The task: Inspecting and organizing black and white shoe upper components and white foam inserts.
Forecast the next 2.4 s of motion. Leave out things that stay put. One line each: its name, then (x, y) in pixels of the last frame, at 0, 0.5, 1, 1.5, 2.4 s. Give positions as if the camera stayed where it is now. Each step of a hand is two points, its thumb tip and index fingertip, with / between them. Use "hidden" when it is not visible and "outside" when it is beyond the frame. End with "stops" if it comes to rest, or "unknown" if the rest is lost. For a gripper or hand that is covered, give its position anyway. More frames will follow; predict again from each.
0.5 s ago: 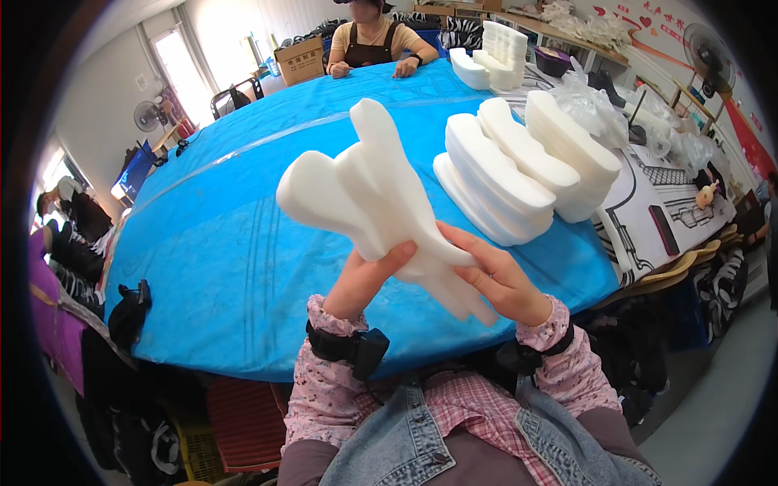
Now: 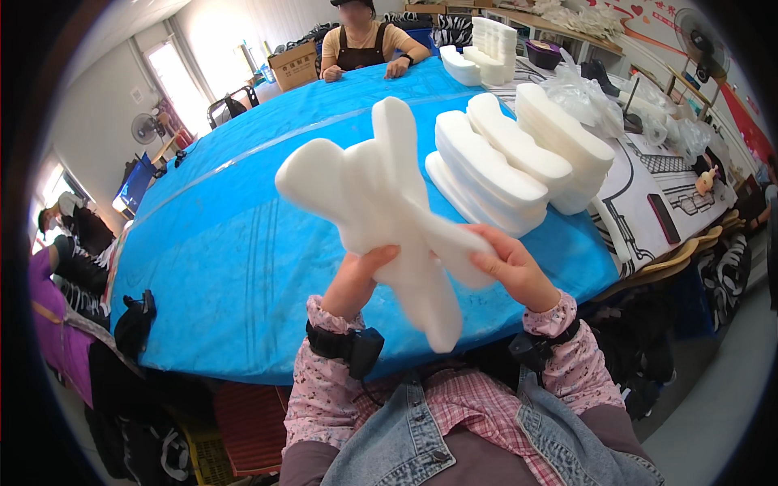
bunch of white foam inserts: (371, 233) (376, 243) (367, 228) (387, 226) (395, 239)
single white foam insert: (417, 200) (458, 224) (424, 229) (430, 227) (436, 273)
left hand: (394, 242)/(400, 217) (378, 253)/(401, 223) (385, 234)/(400, 216) (375, 203)/(397, 195) (368, 196)/(401, 191)
right hand: (474, 253)/(455, 223) (469, 215)/(458, 179) (445, 213)/(429, 206) (441, 232)/(435, 196) (447, 277)/(447, 225)

